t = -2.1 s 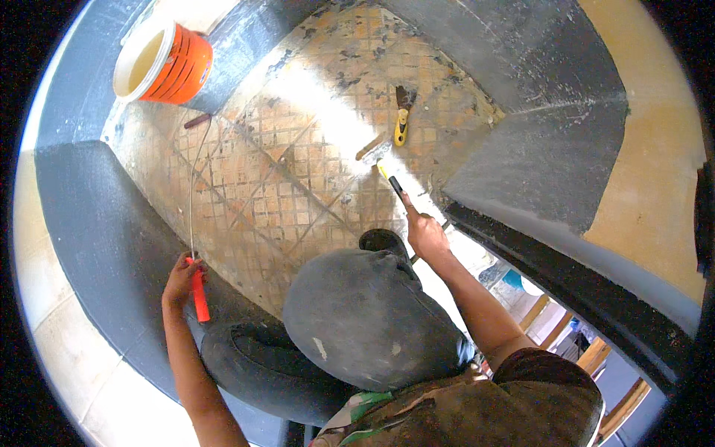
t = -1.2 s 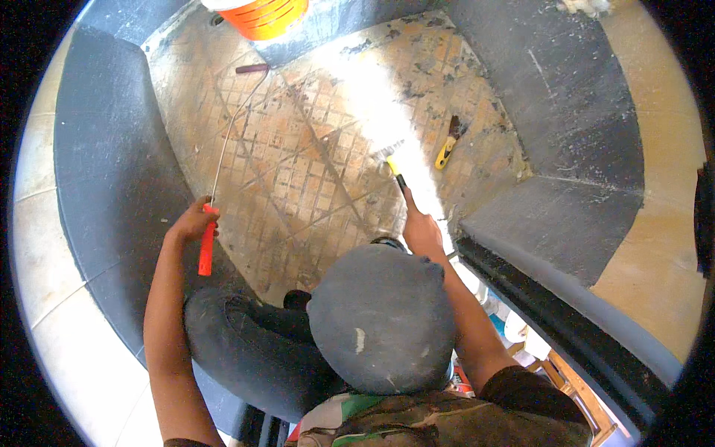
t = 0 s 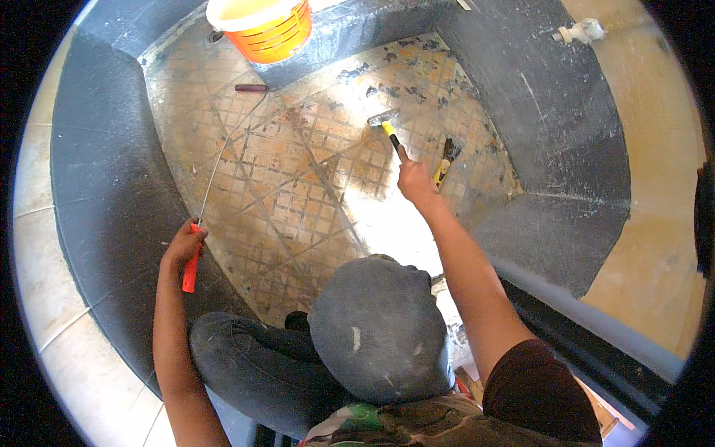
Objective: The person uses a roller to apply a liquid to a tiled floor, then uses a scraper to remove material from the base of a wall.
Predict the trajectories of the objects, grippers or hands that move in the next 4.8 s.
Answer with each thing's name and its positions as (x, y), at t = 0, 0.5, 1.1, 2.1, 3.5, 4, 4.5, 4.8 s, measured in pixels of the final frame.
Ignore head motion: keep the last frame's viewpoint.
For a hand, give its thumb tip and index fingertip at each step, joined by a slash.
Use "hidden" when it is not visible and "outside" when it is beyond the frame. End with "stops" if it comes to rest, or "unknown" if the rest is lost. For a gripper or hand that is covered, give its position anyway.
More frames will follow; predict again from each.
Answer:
long black and yellow floor scraper: (407, 163) (385, 127) (383, 105) (365, 165) (339, 167) (333, 175) (312, 154) (374, 209)
left hand: (204, 231)/(198, 218) (206, 228)/(202, 216) (219, 228)/(217, 217) (214, 231)/(209, 222) (216, 218)/(214, 212) (213, 218)/(214, 214) (206, 221)/(204, 216) (203, 229)/(201, 219)
right hand: (401, 165)/(403, 142) (389, 135)/(387, 113) (385, 118)/(385, 97) (365, 171)/(361, 147) (322, 153)/(321, 132) (325, 174)/(320, 152) (312, 160)/(302, 138) (367, 217)/(365, 184)

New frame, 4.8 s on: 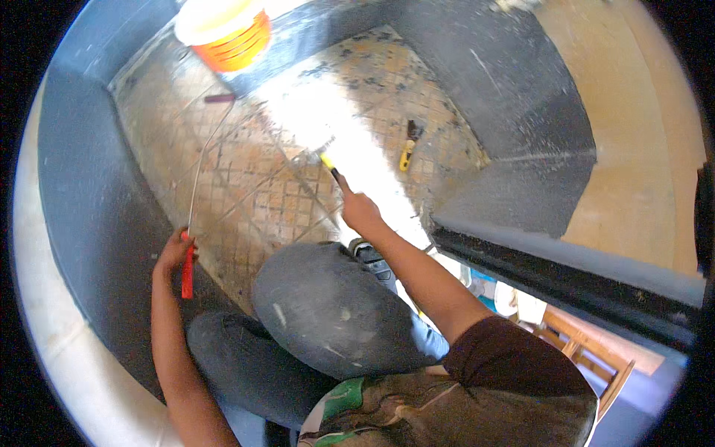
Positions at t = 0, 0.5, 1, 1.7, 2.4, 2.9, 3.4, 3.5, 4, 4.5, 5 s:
long black and yellow floor scraper: (350, 196) (397, 199) (427, 248) (400, 237) (418, 220) (423, 209) (415, 208) (420, 203) (426, 201) (420, 195) (415, 222)
paint roller with red handle: (194, 190) (194, 182) (188, 171) (188, 168) (182, 174) stops
left hand: (189, 238)/(186, 229) (191, 232)/(189, 224) (173, 218)/(174, 212) (177, 210)/(173, 200) (173, 219)/(169, 212) (167, 220)/(166, 214) (170, 222)/(168, 218) (173, 220)/(172, 217) (183, 216)/(181, 211) (170, 228)/(170, 223) (174, 224)/(173, 226)
right hand: (345, 204)/(338, 174) (398, 210)/(397, 183) (432, 211)/(438, 201) (417, 201)/(419, 204) (433, 191)/(434, 190) (430, 191)/(438, 188) (429, 177)/(447, 168) (434, 177)/(452, 170) (447, 177)/(454, 172) (436, 167)/(440, 166) (429, 184)/(445, 175)

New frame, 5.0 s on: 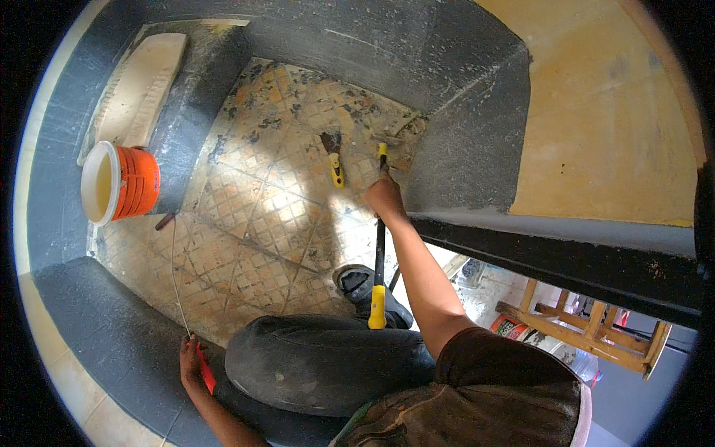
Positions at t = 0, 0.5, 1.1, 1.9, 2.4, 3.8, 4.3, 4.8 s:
long black and yellow floor scraper: (381, 226) (393, 226) (397, 236) (402, 216) (406, 231) (397, 251) (379, 265) (349, 244)
paint roller with red handle: (178, 299) (182, 292) (179, 299) (192, 294) (220, 291) (209, 276) stops
left hand: (193, 336)/(195, 336) (193, 335)/(193, 332) (189, 334)/(191, 331) (221, 348)/(220, 341) (276, 360)/(270, 352) (205, 292)/(206, 285) (212, 289)/(214, 283) (200, 296)/(203, 290)
right hand: (373, 183)/(386, 163) (381, 184)/(395, 163) (374, 197)/(373, 183) (382, 185)/(378, 163) (382, 201)/(376, 177) (387, 224)/(386, 214) (382, 216)/(380, 219) (357, 200)/(359, 196)

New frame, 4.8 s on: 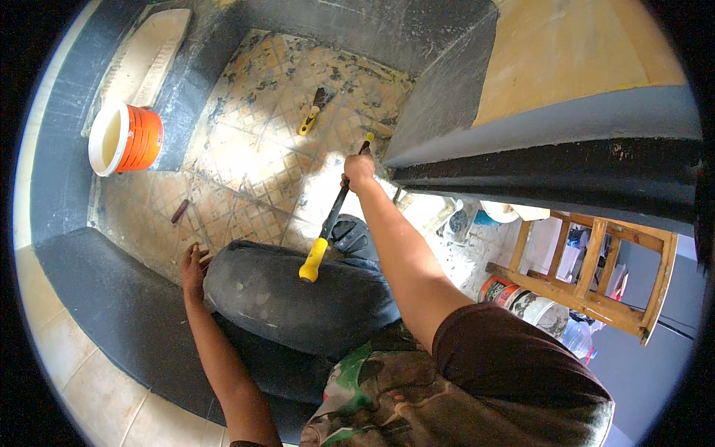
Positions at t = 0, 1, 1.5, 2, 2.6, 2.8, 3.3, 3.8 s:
long black and yellow floor scraper: (341, 199) (340, 184) (359, 171) (356, 165) (368, 157) (365, 158) (349, 148) (357, 151)
right hand: (349, 156)/(351, 153) (355, 143)/(372, 134) (381, 124)/(374, 133) (377, 123)/(367, 127) (382, 114)/(391, 110) (380, 116)/(385, 114) (372, 107)/(384, 105) (379, 111)/(390, 105)

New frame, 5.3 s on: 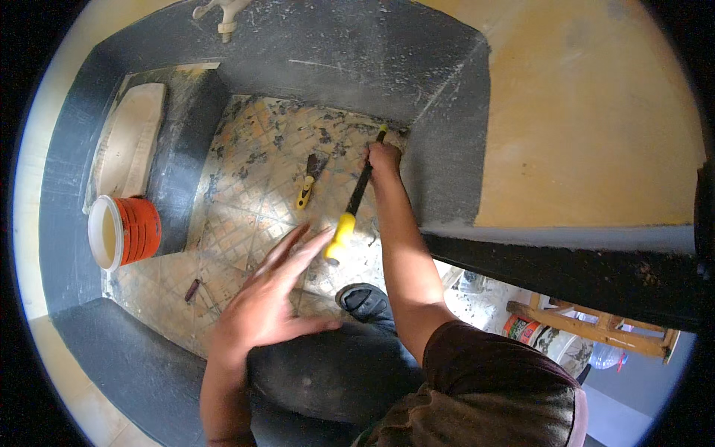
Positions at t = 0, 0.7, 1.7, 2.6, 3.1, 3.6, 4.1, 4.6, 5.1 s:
long black and yellow floor scraper: (361, 188) (370, 102) (356, 49) (373, 84) (371, 95) (367, 96) (353, 94) (369, 88) (369, 95)
left hand: (330, 304)/(326, 231) (384, 96)/(372, 78) (376, 49)/(371, 39) (383, 58)/(374, 45) (383, 84)/(376, 78) (379, 106)/(360, 83) (258, 310)/(237, 271) (223, 348)/(209, 309) (222, 349)/(211, 310)
right hand: (373, 145)/(370, 146) (377, 105)/(362, 100) outside (343, 28)/(364, 24) (344, 54)/(354, 47) (349, 71)/(356, 54) (340, 20)/(348, 22) (361, 24)/(364, 10) (364, 34)/(371, 21)

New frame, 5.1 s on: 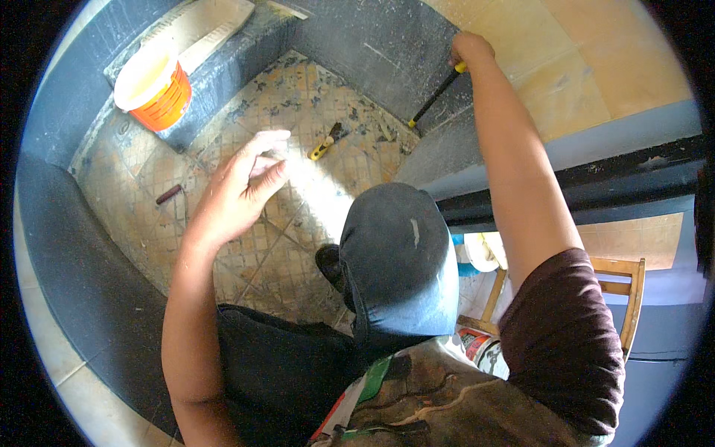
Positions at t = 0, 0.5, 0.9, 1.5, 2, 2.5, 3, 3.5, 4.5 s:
long black and yellow floor scraper: (438, 94) (411, 64) (398, 61) (416, 75) (442, 82) (448, 85) (432, 93) (458, 160) (402, 217)
left hand: (286, 165)/(286, 138) (291, 160)/(285, 132) (287, 160)/(283, 137) (295, 151)/(295, 125) (299, 160)/(294, 136) (300, 164)/(299, 136) (276, 172)/(274, 141) (289, 162)/(286, 134) (242, 161)/(247, 156)
right hand: (456, 55)/(463, 50) (426, 37)/(433, 34) (410, 30)/(413, 24) (431, 41)/(438, 34) (456, 56)/(460, 46) (466, 59)/(470, 47) (451, 61)/(456, 48) (432, 119)/(433, 117) (426, 271)/(423, 238)

